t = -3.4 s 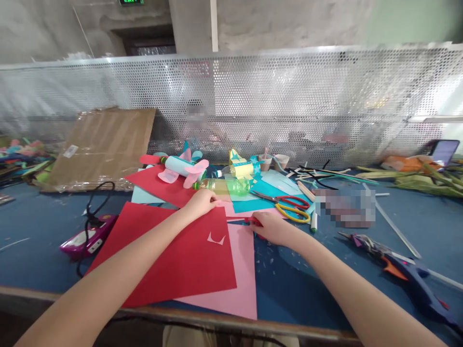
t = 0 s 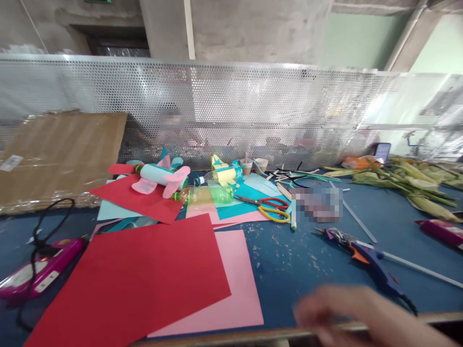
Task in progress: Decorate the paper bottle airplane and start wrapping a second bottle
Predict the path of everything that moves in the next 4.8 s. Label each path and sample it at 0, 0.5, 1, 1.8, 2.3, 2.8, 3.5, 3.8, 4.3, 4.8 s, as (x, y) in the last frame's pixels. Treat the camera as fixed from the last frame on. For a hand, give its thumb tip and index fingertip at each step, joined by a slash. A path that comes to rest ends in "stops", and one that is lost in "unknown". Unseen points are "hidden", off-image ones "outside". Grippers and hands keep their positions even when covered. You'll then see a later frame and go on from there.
pink paper sheet: (217, 217) (217, 217) (217, 217) (230, 219) (230, 218) (230, 209) (226, 207) (226, 203) (220, 205) (216, 197)
right hand: (324, 339)/(301, 322) (264, 213)/(266, 202) (268, 204)/(271, 197) (251, 220)/(249, 220) (254, 219)/(251, 223) (256, 212)/(255, 215) (252, 211)/(249, 216) (255, 207)/(255, 211) (253, 214)/(241, 216) (237, 218)/(238, 215)

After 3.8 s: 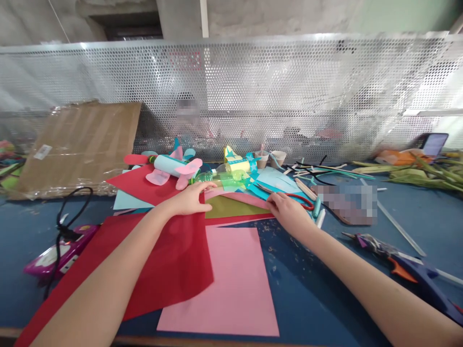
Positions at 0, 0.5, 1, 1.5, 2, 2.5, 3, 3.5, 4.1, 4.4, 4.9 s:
lime green paper sheet: (233, 207) (233, 207) (233, 206) (221, 192) (216, 193) (279, 129) (272, 139) (235, 248) (244, 256) (271, 291) (260, 286)
pink paper sheet: (239, 198) (232, 199) (227, 190) (226, 178) (228, 191) (229, 204) (237, 209) (224, 210) stops
left hand: (209, 207)/(218, 188) (209, 212)/(215, 212) (221, 212)/(217, 215) (219, 200)/(216, 171) (213, 201)/(204, 164) (210, 195)/(212, 187) (204, 205)/(213, 199) (206, 190)/(214, 193) (207, 232)/(223, 220) (219, 212)/(223, 204) (226, 233)/(228, 219)
right hand: (269, 202)/(268, 206) (267, 209)/(253, 211) (249, 213)/(250, 209) (252, 198)/(247, 199) (257, 192)/(253, 194) (338, 131)/(332, 132) (305, 163)/(301, 158) (290, 245)/(272, 248) (298, 230)/(288, 237) (293, 225)/(291, 236) (284, 233)/(281, 226)

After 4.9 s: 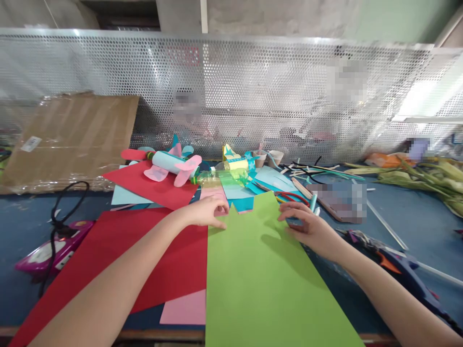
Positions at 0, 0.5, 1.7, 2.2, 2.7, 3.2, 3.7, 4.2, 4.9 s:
lime green paper sheet: (266, 275) (265, 274) (258, 289) (260, 289) (258, 281) (258, 287) (258, 292) stops
left hand: (226, 230)/(227, 216) (228, 226)/(227, 218) (222, 224)/(227, 226) (218, 225)/(228, 232) (219, 229)/(226, 234) (241, 248)/(243, 226) (243, 253)/(243, 229) (242, 251)/(243, 227) (225, 229)/(220, 231)
right hand: (282, 229)/(279, 222) (283, 225)/(276, 207) (281, 237)/(273, 233) (283, 240)/(271, 240) (298, 242)/(273, 243) (302, 244)/(274, 242) (279, 234)/(253, 230) (274, 237)/(249, 230) (310, 248)/(283, 242)

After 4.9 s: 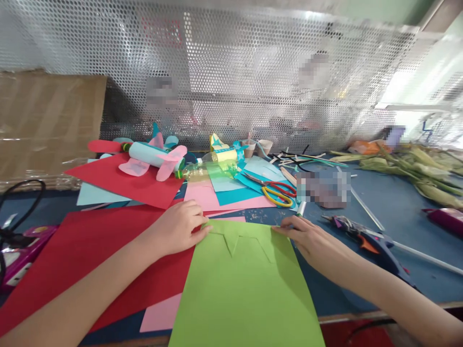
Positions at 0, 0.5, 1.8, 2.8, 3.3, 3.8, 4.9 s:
lime green paper sheet: (247, 286) (244, 288) (228, 281) (219, 176) (206, 176) (197, 183) (175, 185)
scissors with red and yellow handles: (272, 190) (272, 190) (272, 190) (272, 190) (272, 190) (269, 188) (271, 210)
left hand: (211, 225)/(207, 227) (207, 220)/(204, 224) (210, 216)/(211, 217) (184, 171)/(213, 187) (240, 204)/(240, 195) (225, 205)/(225, 195) (214, 195)/(211, 184)
right hand: (297, 237)/(272, 233) (304, 226)/(286, 228) (236, 227)/(236, 233) (253, 197)/(256, 192) (246, 202)/(244, 195) (273, 195)/(275, 191) (276, 194)/(263, 223)

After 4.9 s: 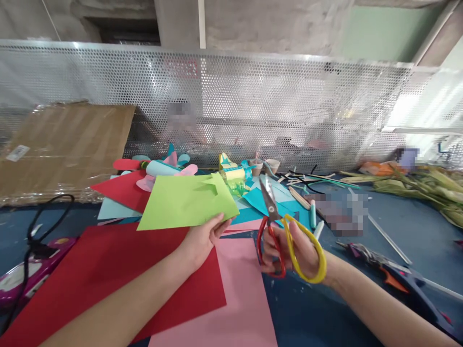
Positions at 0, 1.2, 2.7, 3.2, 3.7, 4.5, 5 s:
lime green paper sheet: (188, 201) (181, 198) (180, 194) (179, 193) (182, 196) stops
scissors with red and yellow handles: (282, 233) (274, 258) (276, 263) (276, 262) (274, 266) (275, 263) (275, 261)
right hand: (287, 217)/(274, 246) (284, 227)/(261, 279) (284, 233)/(264, 279) (285, 231)/(263, 279) (294, 242)/(261, 281) (281, 237)/(259, 278) (295, 234)/(261, 277)

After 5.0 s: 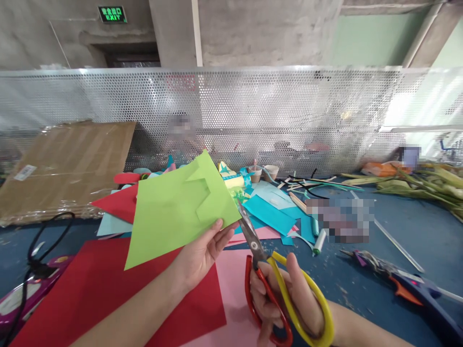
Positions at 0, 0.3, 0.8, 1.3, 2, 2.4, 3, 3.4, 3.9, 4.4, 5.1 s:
lime green paper sheet: (180, 209) (182, 211) (183, 209) (183, 208) (187, 211) (187, 210) (187, 209) (187, 209) (190, 210) stops
left hand: (223, 223)/(222, 218) (226, 225)/(223, 223) (226, 224)/(223, 224) (225, 224)/(225, 221) (233, 227)/(231, 230) (234, 228)/(232, 229) (232, 227)/(231, 229) (231, 227)/(229, 229) (231, 230)/(233, 231) (235, 231)/(235, 233) (233, 231)/(231, 232)
right hand: (294, 246)/(262, 293) (293, 243)/(262, 291) (281, 247)/(259, 290) (279, 248)/(259, 289) (286, 242)/(259, 288) (284, 246)/(260, 284) (278, 242)/(260, 283) (277, 244)/(260, 283) (278, 244)/(257, 286) (278, 243)/(259, 283) (277, 249)/(260, 281)

